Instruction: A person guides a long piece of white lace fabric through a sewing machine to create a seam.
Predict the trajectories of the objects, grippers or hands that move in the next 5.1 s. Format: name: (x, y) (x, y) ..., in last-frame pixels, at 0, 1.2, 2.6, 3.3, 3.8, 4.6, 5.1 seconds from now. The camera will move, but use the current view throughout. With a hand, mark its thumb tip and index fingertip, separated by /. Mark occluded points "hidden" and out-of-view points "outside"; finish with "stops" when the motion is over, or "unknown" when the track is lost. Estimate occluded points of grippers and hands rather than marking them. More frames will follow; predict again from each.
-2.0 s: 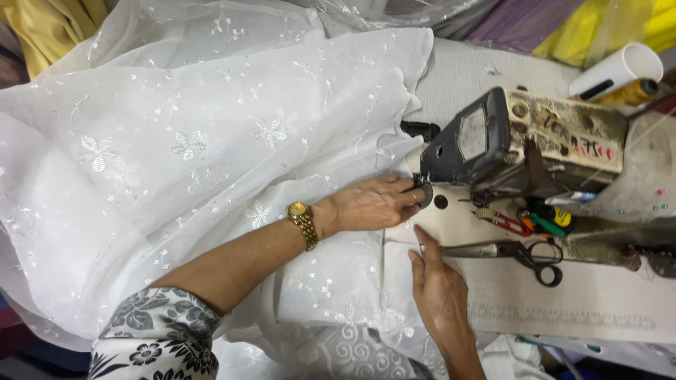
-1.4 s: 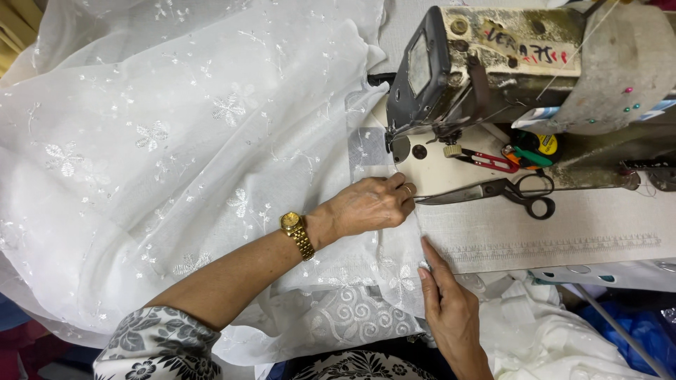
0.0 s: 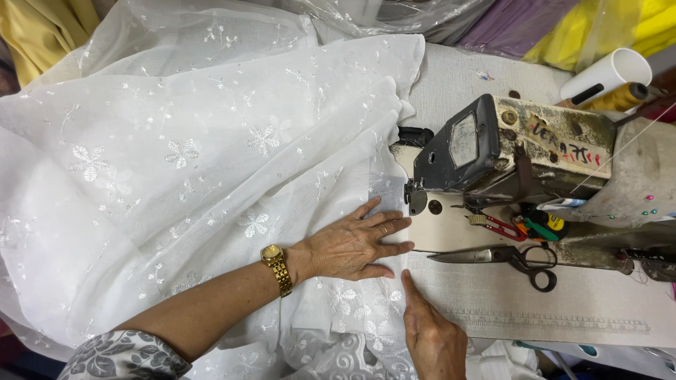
white embroidered lace fabric: (211, 179) (198, 197) (212, 196) (209, 184) (204, 180) (206, 188) (213, 186)
left hand: (393, 279)/(412, 246) (298, 284)/(271, 232) (383, 258)/(411, 250) (390, 278)/(404, 259) (391, 246)/(403, 234) (394, 237)/(404, 239) (396, 267)/(405, 246)
right hand: (411, 306)/(408, 277) (411, 262)/(408, 234) (399, 310)/(411, 282) (403, 306)/(405, 276) (408, 279)/(406, 248) (414, 284)/(413, 278) (409, 303)/(415, 281)

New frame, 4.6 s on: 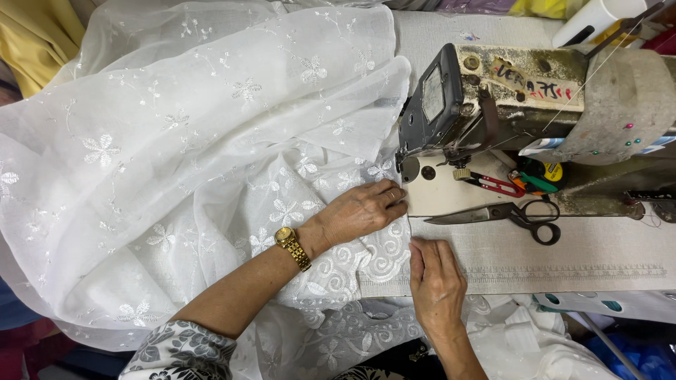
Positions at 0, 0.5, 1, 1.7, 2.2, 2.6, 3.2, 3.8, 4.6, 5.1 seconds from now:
white embroidered lace fabric: (206, 174) (212, 172) (211, 169) (208, 164) (198, 168) (190, 173) (192, 175) (189, 193) (204, 218) (187, 211)
large black tailor scissors: (504, 212) (504, 212) (504, 212) (504, 212) (504, 212) (504, 212) (511, 216) (502, 253) (525, 234) (517, 216)
left hand: (391, 203)/(400, 204) (396, 231)/(403, 211) (395, 221)/(405, 202) (392, 186)/(396, 165) (388, 158)/(395, 135) (379, 149)/(383, 120) (368, 144)/(361, 113) (320, 151)/(322, 154) (412, 303)/(432, 306) (308, 371)/(306, 375)
right hand: (413, 245)/(412, 239) (411, 264)/(414, 242) (395, 290)/(397, 250) (395, 256)/(407, 219) (390, 233)/(402, 198) (388, 217)/(401, 183) (472, 225)/(457, 199) (423, 222)/(426, 209) (463, 202)/(470, 188) (317, 231)/(323, 177)

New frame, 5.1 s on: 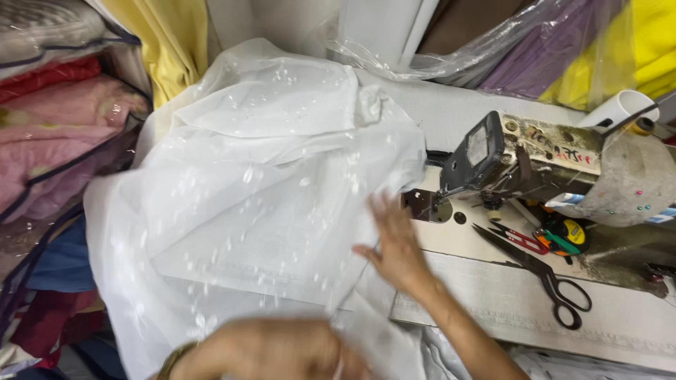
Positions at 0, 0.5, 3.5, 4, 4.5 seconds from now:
white embroidered lace fabric: (264, 206) (275, 225) (282, 195) (279, 204) (279, 210)
large black tailor scissors: (539, 269) (539, 269) (539, 269) (539, 269) (557, 293)
left hand: (339, 362)/(334, 369) (354, 176)/(345, 145) (413, 181)/(415, 172) (406, 220)/(413, 197) (409, 235)/(418, 210)

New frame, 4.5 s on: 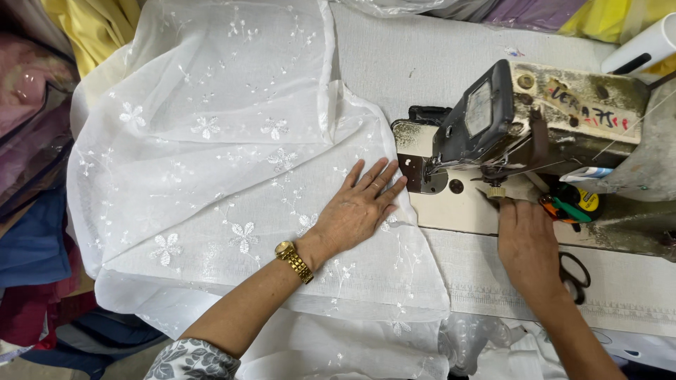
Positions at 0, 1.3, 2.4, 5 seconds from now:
large black tailor scissors: (560, 266) (489, 267) (491, 274) (534, 232)
left hand: (396, 209)/(406, 179) (404, 217)/(416, 204) (406, 217)/(408, 213) (389, 172)/(394, 164)
right hand: (509, 222)/(506, 209) (430, 233)/(448, 240) (436, 231)/(445, 233) (429, 253)/(451, 223)

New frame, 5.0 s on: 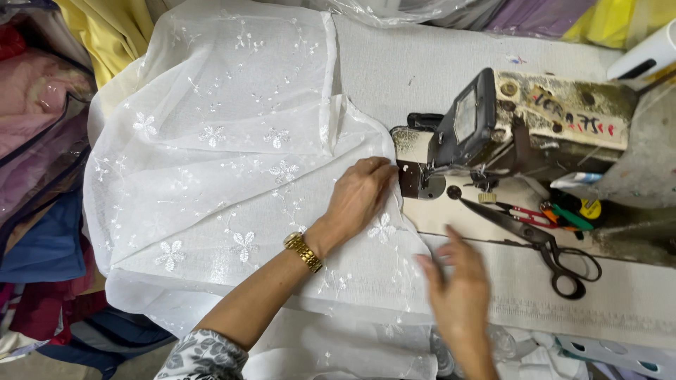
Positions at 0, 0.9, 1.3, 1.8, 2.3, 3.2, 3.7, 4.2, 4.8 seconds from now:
white embroidered lace fabric: (248, 201) (259, 179) (258, 168) (262, 185) (256, 198) (256, 219) (263, 255) (267, 264) (268, 279)
left hand: (391, 178)/(396, 170) (406, 191)/(428, 163) (418, 169)/(429, 157) (404, 227)/(428, 211) (404, 302)/(426, 290) (435, 215)/(434, 225) (436, 270)/(435, 286) (442, 231)/(440, 239) (438, 285)/(444, 299)
right hand: (430, 258)/(453, 229) (439, 268)/(436, 236) (428, 253)/(431, 219) (446, 295)/(459, 270) (428, 327)/(431, 303) (438, 338)/(438, 320) (427, 363)/(431, 344) (447, 379)/(463, 349) outside/(446, 372)

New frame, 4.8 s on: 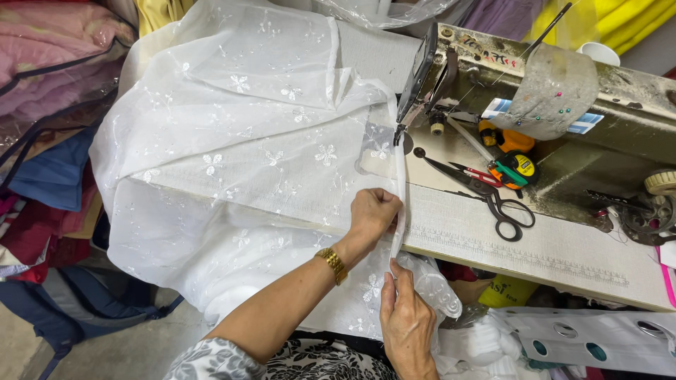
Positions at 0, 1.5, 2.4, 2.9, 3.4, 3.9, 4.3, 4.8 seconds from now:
white embroidered lace fabric: (254, 174) (253, 137) (250, 124) (253, 123) (250, 118) (252, 117) (257, 116) (262, 116)
left hand: (395, 208)/(398, 212) (374, 209)/(383, 196) (374, 160)/(385, 165) (390, 122)/(391, 124) (390, 120)/(396, 114) (398, 110)/(395, 110) (401, 94)/(400, 93) (406, 79)/(402, 79)
right hand: (388, 278)/(393, 263) (386, 247)/(399, 224) (392, 241)/(375, 211) (377, 217)/(373, 213) (376, 202)/(372, 204) (383, 195)/(376, 194) (385, 185)/(382, 186) (388, 165)/(382, 164)

